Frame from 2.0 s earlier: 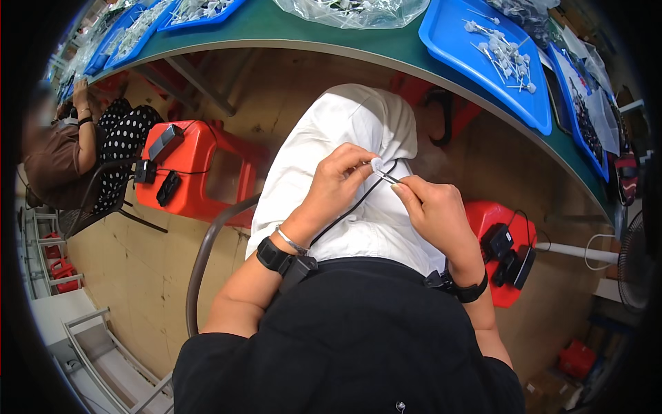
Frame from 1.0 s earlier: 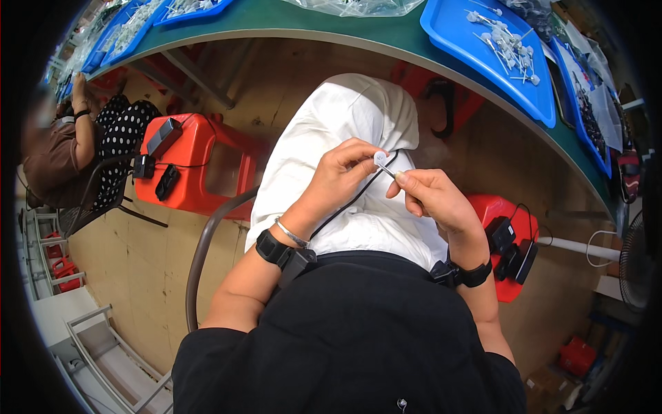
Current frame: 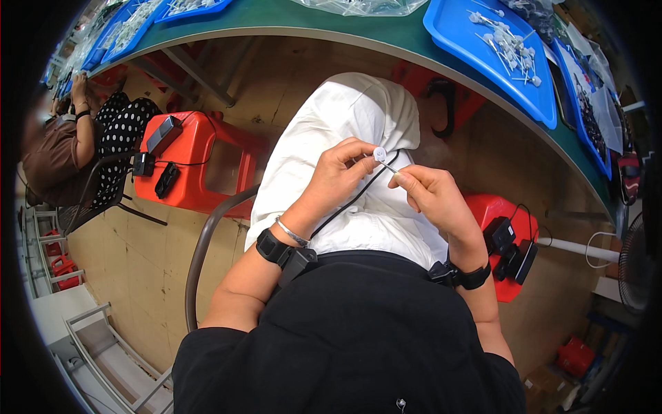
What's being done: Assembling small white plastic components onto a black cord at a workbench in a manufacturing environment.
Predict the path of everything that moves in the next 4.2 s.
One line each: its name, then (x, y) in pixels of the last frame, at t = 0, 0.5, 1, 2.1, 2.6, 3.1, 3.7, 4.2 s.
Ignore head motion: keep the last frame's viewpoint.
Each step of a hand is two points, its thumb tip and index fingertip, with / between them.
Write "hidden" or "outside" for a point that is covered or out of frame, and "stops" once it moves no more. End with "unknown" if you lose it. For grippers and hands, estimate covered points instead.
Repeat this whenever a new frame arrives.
right hand: (397, 177)/(391, 190) (393, 173)/(400, 166) (396, 173)/(406, 164) (400, 176)/(412, 168) (400, 176)/(409, 161) (397, 172)/(405, 159) (397, 174)/(406, 175) (399, 175)/(404, 182)

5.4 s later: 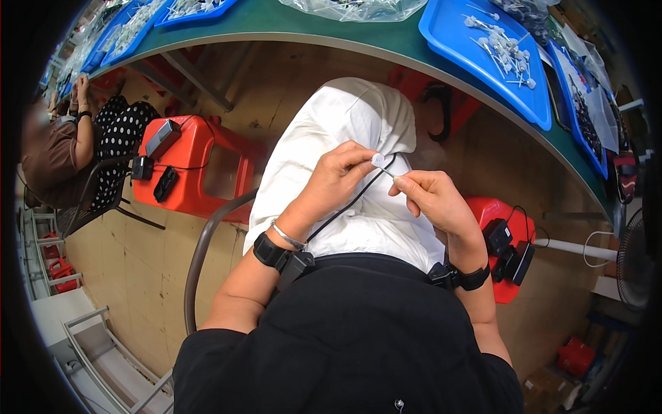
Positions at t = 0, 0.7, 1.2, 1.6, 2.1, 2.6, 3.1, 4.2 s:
right hand: (395, 180)/(392, 198) (396, 179)/(397, 180) (395, 177)/(405, 170) (395, 177)/(406, 170) (397, 175)/(402, 164) stops

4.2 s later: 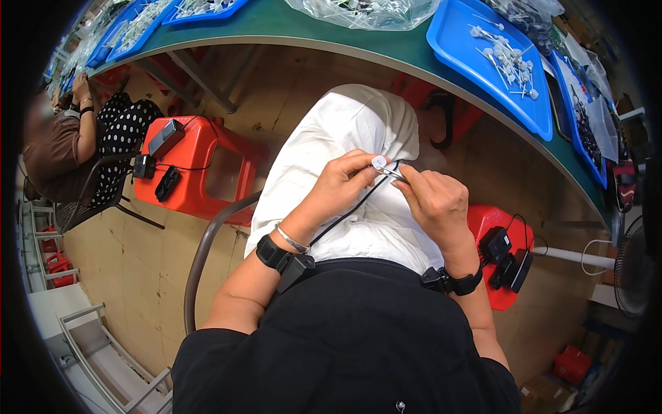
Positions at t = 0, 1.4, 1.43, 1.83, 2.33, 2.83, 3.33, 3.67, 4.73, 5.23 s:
right hand: (397, 185)/(407, 172) (397, 183)/(405, 182) (398, 182)/(405, 182) (397, 182)/(407, 181) (397, 180)/(407, 181) (399, 181)/(403, 189) (404, 186)/(421, 200) (405, 190)/(422, 203) (404, 185)/(421, 195) (403, 186)/(416, 194)

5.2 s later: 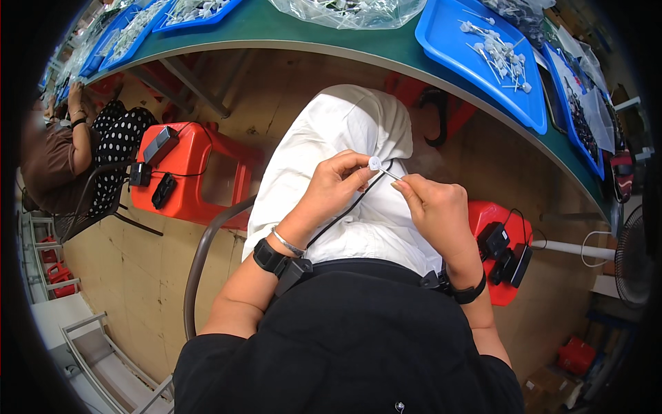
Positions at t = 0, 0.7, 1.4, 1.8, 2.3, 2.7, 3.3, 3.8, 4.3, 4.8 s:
right hand: (396, 185)/(410, 192) (398, 191)/(412, 200) (396, 183)/(409, 183) (395, 181)/(407, 187) (394, 181)/(406, 186) (395, 181)/(405, 185) (397, 185)/(414, 194) (391, 186)/(406, 179) (399, 186)/(407, 177) (395, 185)/(403, 170)

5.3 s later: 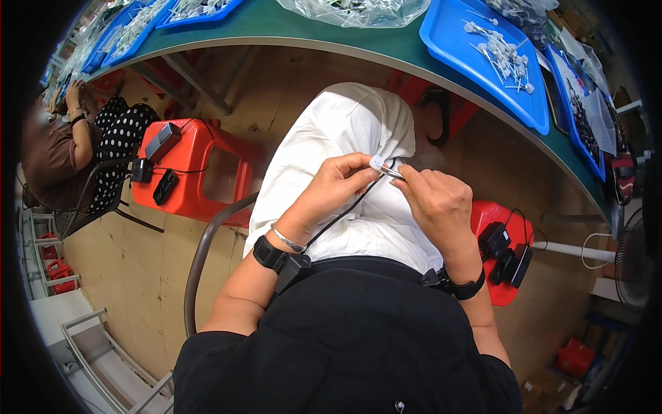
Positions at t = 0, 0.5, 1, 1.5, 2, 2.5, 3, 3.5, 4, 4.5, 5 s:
white plastic stemmed component: (376, 162) (376, 163) (374, 161) (376, 162) (376, 161) (375, 159) (374, 159) (377, 163) (389, 163) (387, 173) (379, 169)
small metal snips: (394, 173) (394, 173) (396, 172) (393, 173) (393, 175) (394, 173) (401, 169) (389, 170) (401, 168) (410, 174) (409, 168)
left hand: (378, 174)/(386, 170) (377, 176)/(387, 178) (376, 168)/(384, 161) (379, 168)/(388, 163) (377, 167)/(386, 162) (375, 164)/(385, 158) (376, 168)/(385, 151) (377, 173)/(383, 151) (381, 171)/(387, 155) (391, 182)/(399, 169) (385, 170)/(387, 161)
right hand: (396, 184)/(406, 173) (399, 182)/(407, 167) (396, 183)/(405, 166) (393, 183)/(402, 168) (394, 184)/(402, 170) (394, 183)/(403, 168) (395, 181)/(405, 163) (381, 184)/(379, 166) (388, 178)/(388, 179) (389, 178)/(387, 164) (398, 175)/(404, 153)

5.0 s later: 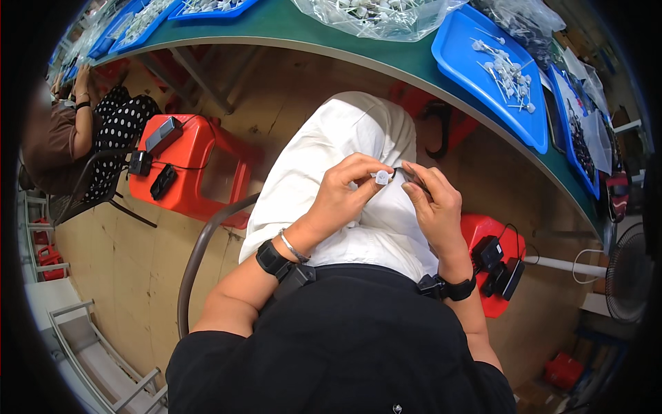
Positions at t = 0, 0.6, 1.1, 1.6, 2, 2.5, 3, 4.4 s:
white plastic stemmed component: (382, 178) (378, 170) (378, 171) (376, 171) (374, 170) (385, 16) hidden hidden
small metal snips: (411, 179) (396, 184) (393, 182) (403, 180) (402, 177) (425, 180) (435, 174) (399, 183)
white plastic stemmed component: hidden hidden hidden hidden hidden hidden (489, 68) (379, 173)
left hand: (388, 180)/(390, 171) (381, 175)/(387, 165) (384, 174)/(389, 167) (381, 174)/(392, 164) (380, 174)/(391, 164) (392, 23)/(399, 7) (483, 69)/(478, 65) (374, 179)/(382, 172)
right hand: (400, 185)/(407, 164) (394, 193)/(396, 169) (397, 194)/(400, 172) (400, 190)/(406, 164) (399, 189)/(405, 163) (419, 185)/(429, 164) (425, 178)/(437, 159) (401, 190)/(403, 175)

